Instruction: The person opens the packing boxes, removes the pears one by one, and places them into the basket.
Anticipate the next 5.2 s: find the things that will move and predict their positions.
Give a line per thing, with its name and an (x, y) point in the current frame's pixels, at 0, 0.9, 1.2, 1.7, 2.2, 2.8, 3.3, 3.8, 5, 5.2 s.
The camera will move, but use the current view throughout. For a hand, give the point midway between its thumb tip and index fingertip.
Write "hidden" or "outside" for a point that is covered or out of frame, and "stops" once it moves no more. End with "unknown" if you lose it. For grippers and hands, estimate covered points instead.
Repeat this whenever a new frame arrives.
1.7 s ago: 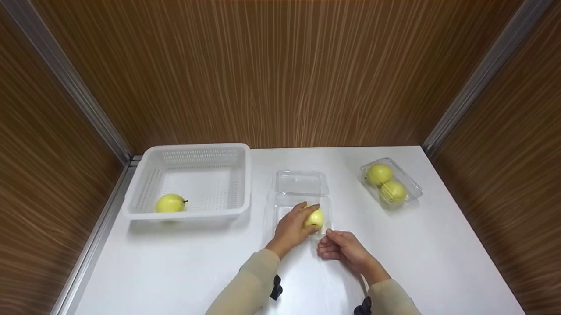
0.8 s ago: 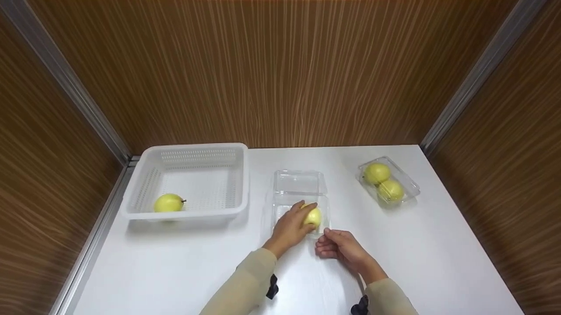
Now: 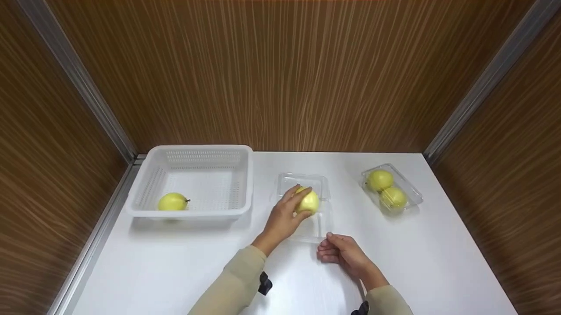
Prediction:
yellow pear: (308, 202) (219, 180) (206, 187) (208, 197) (210, 203) stops
clear plastic clamshell box: (302, 210) (301, 209) (301, 209) (302, 209) (302, 209) (302, 209) (302, 209) (302, 208) (292, 183) (291, 179)
left hand: (316, 198) (227, 174) (214, 180) (217, 190) (218, 195) (215, 193) (215, 190) (282, 223) (294, 202) (292, 196)
right hand: (328, 237) (328, 238) (328, 238) (328, 239) (328, 239) (328, 238) (329, 238) (328, 237) (320, 196) (318, 191)

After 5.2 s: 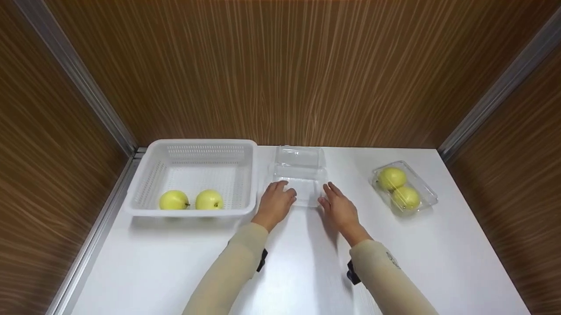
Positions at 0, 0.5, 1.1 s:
left hand: (299, 195) (298, 191) (329, 188)
right hand: (327, 189) (325, 185) (364, 183)

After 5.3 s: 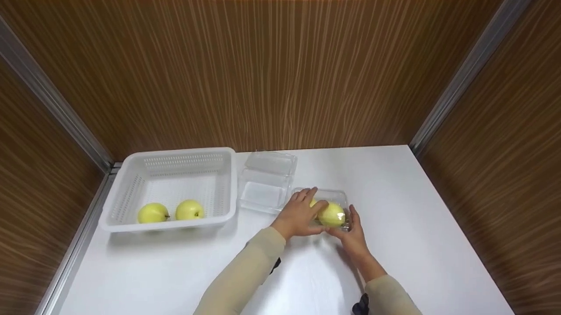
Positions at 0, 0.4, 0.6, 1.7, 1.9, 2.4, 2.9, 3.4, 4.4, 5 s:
yellow pear: (332, 215) (332, 216) (331, 216) (330, 214) (331, 215) (324, 218) hidden hidden (320, 214) (326, 210)
right hand: (344, 213) (345, 214) (345, 213) (346, 212) (345, 210) (330, 211) (320, 210) (322, 208) (330, 205) (336, 205)

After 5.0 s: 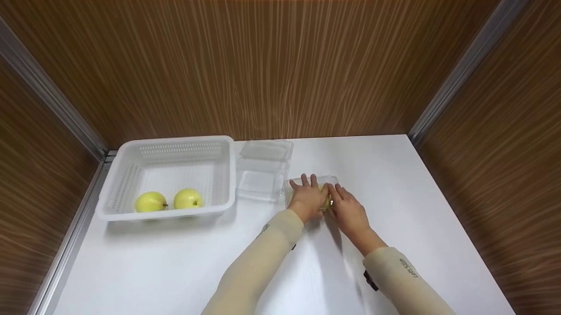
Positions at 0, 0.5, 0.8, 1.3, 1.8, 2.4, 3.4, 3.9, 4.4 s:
clear plastic clamshell box: (316, 195) (313, 195) (313, 194) (313, 194) (313, 195) (313, 199) (317, 201) (326, 206) (329, 202)
yellow pear: hidden (296, 199) (296, 199) (295, 197) hidden hidden (309, 216) stops
yellow pear: (326, 199) (326, 201) (326, 202) (326, 203) (327, 205) (323, 206) (334, 220) stops
left hand: (331, 197) (329, 190) (327, 190) (327, 191) (327, 195) (323, 192) (324, 177) (322, 168) (316, 162)
right hand: (335, 194) (333, 192) (332, 192) (332, 193) (332, 194) (335, 189) (341, 176) (361, 172) (359, 183)

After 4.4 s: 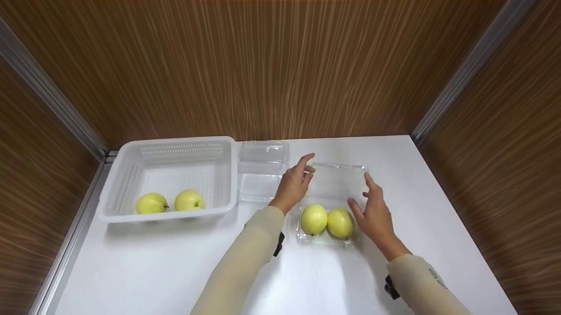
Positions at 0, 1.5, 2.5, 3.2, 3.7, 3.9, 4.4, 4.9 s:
left hand: (319, 163) (314, 191) (331, 226) (327, 219) stops
right hand: (362, 185) (352, 201) (338, 220) stops

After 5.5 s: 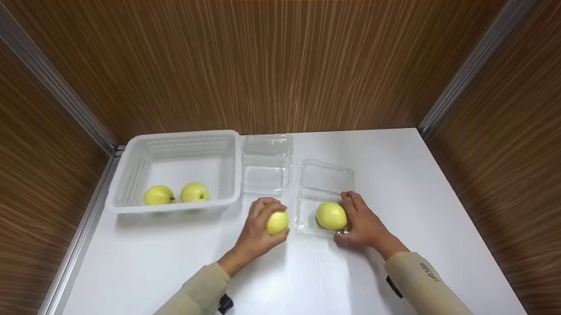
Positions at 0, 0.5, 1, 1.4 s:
yellow pear: (276, 222) (229, 217) (201, 202) (185, 190)
left hand: (291, 219) (244, 211) (215, 192) (199, 180)

